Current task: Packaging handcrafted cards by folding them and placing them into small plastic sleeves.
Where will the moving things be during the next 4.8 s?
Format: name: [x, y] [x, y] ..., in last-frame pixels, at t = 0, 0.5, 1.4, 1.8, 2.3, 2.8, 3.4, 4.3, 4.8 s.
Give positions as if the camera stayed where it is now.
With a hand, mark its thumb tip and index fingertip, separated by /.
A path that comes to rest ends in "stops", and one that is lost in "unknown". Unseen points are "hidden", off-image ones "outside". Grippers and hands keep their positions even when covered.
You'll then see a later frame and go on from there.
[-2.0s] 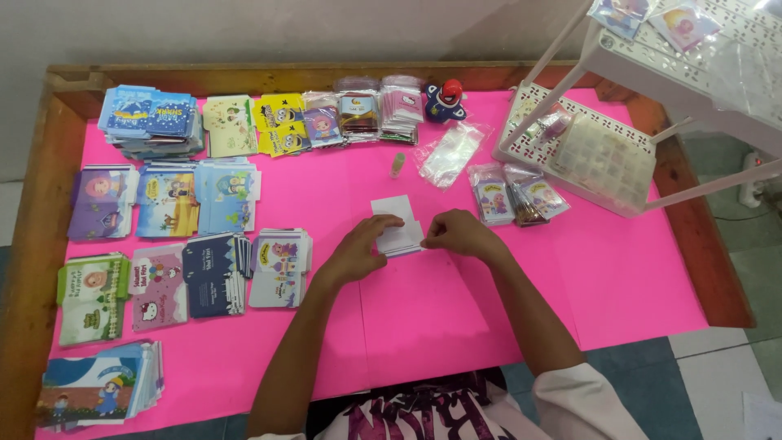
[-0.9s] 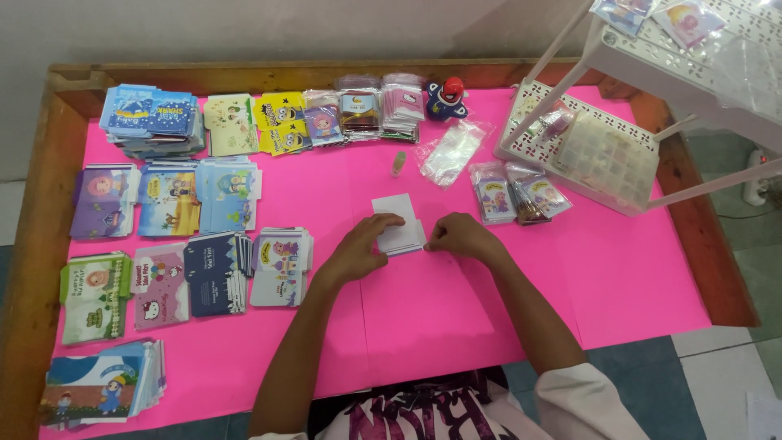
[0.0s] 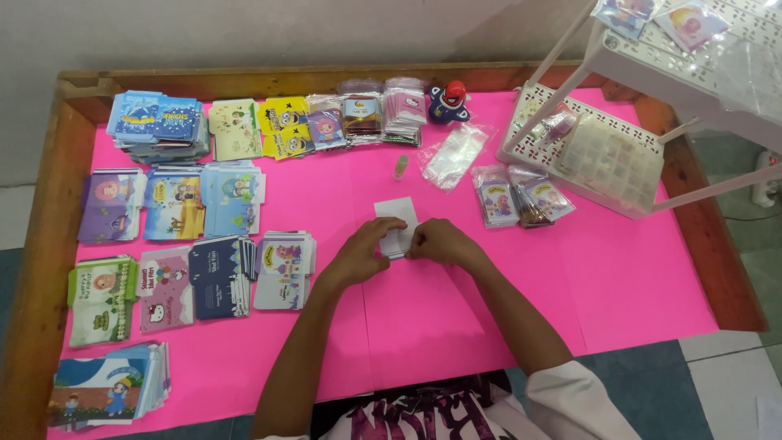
white and purple cartoon card: [397, 227] [404, 228] [399, 257] [396, 264] [393, 267] [400, 271] [393, 267] stops
left hand: [382, 264]/[403, 227] [397, 258]/[397, 229] [397, 247]/[407, 224] [395, 242]/[397, 239] [390, 241]/[393, 244] [401, 250]/[409, 250] [381, 245]/[387, 252] stops
right hand: [407, 256]/[416, 254] [432, 241]/[441, 232] [419, 247]/[416, 239] [419, 245]/[414, 238] [422, 253]/[417, 248] [424, 262]/[417, 255] [423, 258]/[417, 251] [400, 247]/[406, 251] [421, 251]/[425, 254]

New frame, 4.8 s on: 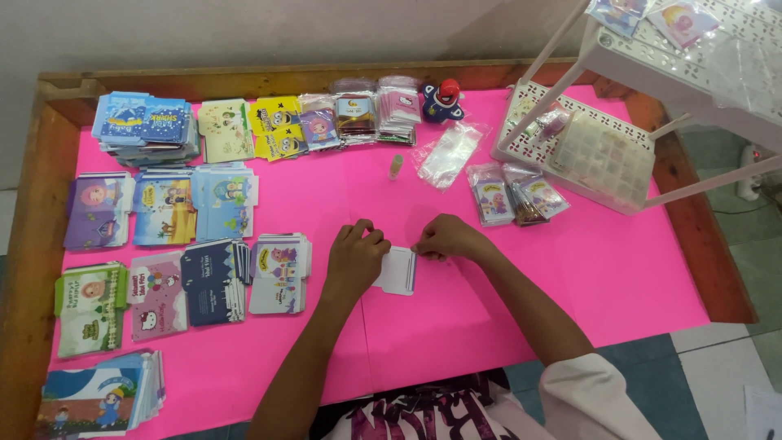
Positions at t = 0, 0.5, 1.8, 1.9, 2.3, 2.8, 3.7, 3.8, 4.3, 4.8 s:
white and purple cartoon card: [390, 269] [397, 271] [405, 263] [404, 267] [401, 273] [406, 269] [394, 232] [395, 230] [398, 233] [404, 221]
left hand: [382, 243]/[384, 250] [399, 249]/[402, 243] [396, 244]/[395, 242] [401, 245]/[399, 240] [402, 244]/[400, 241] [401, 248]/[401, 245] [370, 219]/[367, 213] [371, 219]/[366, 212] [380, 222]/[370, 209] [389, 234]/[376, 212]
right hand: [418, 251]/[422, 254] [424, 253]/[430, 255] [419, 228]/[416, 232] [416, 231]/[414, 234] [411, 236]/[410, 236] [420, 229]/[418, 234] [425, 226]/[419, 211] [420, 234]/[411, 217] [412, 245]/[403, 235] [414, 230]/[415, 223]

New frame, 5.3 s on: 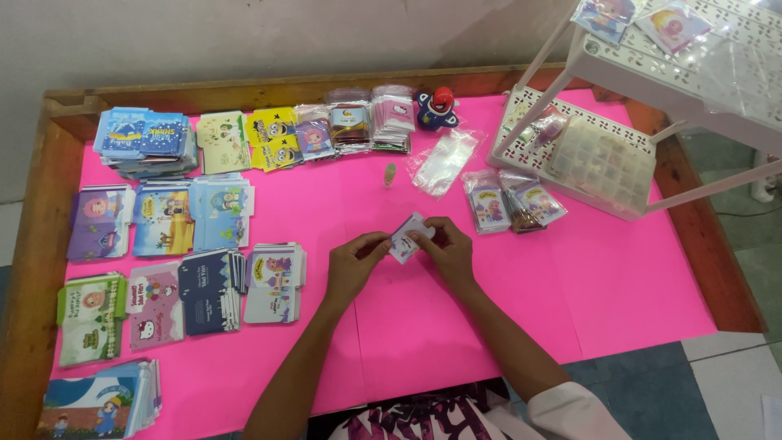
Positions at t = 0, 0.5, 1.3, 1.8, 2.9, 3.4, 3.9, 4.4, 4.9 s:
white and purple cartoon card: [409, 237] [394, 222] [397, 224] [398, 236] [399, 248] [406, 254] [404, 258] [402, 273] [388, 266]
right hand: [409, 235]/[421, 227] [402, 242]/[406, 234] [406, 238]/[408, 234] [406, 238]/[406, 237] [406, 240]/[407, 240] [412, 236]/[410, 233] [407, 244]/[404, 241] [399, 256]/[397, 253] [401, 259]/[401, 259]

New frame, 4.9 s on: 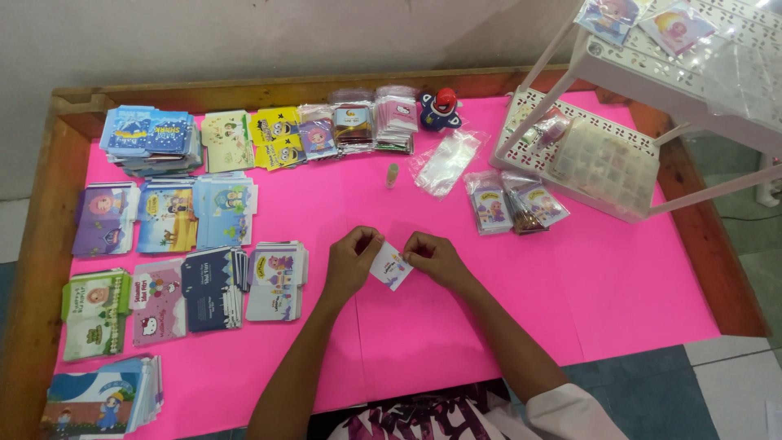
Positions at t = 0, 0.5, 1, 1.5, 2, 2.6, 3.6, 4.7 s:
white and purple cartoon card: [390, 265] [385, 261] [368, 250] [406, 275] [359, 241] [401, 227] [391, 232] [403, 252]
left hand: [380, 238]/[383, 242] [372, 234]/[375, 237] [350, 225]/[352, 229] [397, 245]/[396, 248] [336, 220]/[340, 223] [383, 236]/[371, 234] [373, 233]/[371, 232] [382, 245]/[375, 232]
right hand: [403, 258]/[402, 258] [407, 259]/[407, 260] [411, 248]/[411, 251] [404, 257]/[402, 256] [415, 254]/[414, 256] [416, 235]/[418, 231] [412, 234]/[407, 233] [424, 194]/[431, 186]

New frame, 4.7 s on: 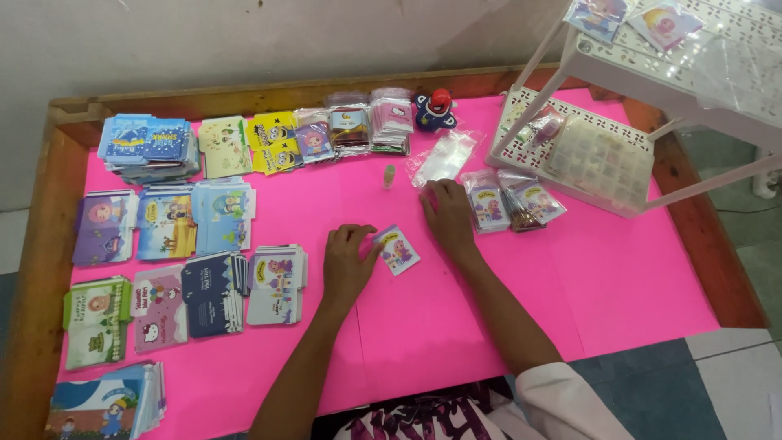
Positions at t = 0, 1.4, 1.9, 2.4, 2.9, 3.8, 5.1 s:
white and purple cartoon card: [396, 251] [396, 251] [399, 253] [402, 255] [400, 263] [399, 245] [378, 250]
clear plastic sleeve: hidden [442, 170] [359, 226] [351, 232] [352, 232] [346, 223] [345, 228]
left hand: [380, 246]/[373, 234] [382, 240]/[381, 236] [369, 233]/[335, 215] [361, 229]/[313, 207] [358, 227]/[325, 205] [348, 222]/[336, 210] [359, 223]/[337, 207]
right hand: [421, 194]/[428, 186] [440, 204]/[435, 199] [385, 247]/[378, 249] [392, 255]/[386, 235] [396, 249]/[394, 229] [393, 235]/[401, 225] [381, 252]/[392, 229]

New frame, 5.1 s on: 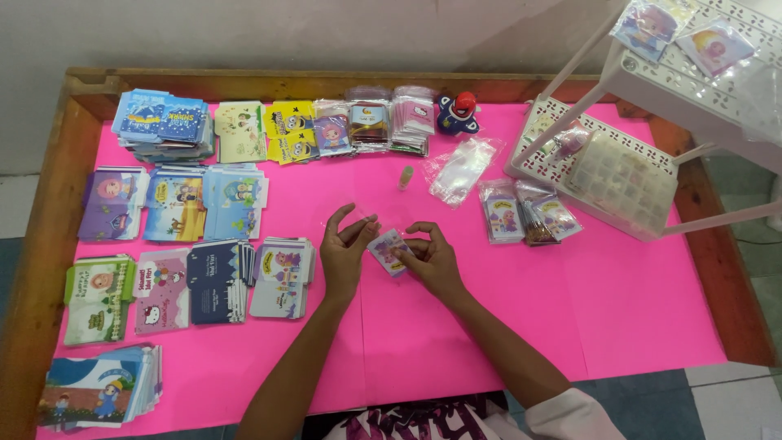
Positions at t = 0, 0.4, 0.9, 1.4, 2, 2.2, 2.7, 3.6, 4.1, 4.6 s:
white and purple cartoon card: [391, 253] [390, 250] [385, 237] [391, 232] [391, 229] [391, 223] [390, 222] [408, 230] [482, 204] [507, 215]
clear plastic sleeve: [359, 227] [375, 237] [385, 238] [393, 233] [397, 232] [397, 226] [394, 224] [408, 230] [482, 204] [508, 212]
left hand: [374, 224]/[352, 206] [384, 230]/[357, 204] [383, 237]/[358, 211] [376, 229]/[361, 209] [392, 241]/[366, 215] [387, 237]/[369, 217] [378, 228]/[369, 218] [397, 245]/[390, 242] [399, 244]/[393, 239] [398, 247]/[396, 242]
right hand: [393, 255]/[406, 233] [393, 254]/[405, 229] [395, 249]/[401, 236] [403, 243]/[404, 233] [405, 244]/[404, 235] [410, 241]/[412, 232] [410, 238]/[410, 232] [422, 227]/[423, 226] [485, 220]/[508, 205] [518, 221]/[523, 219]

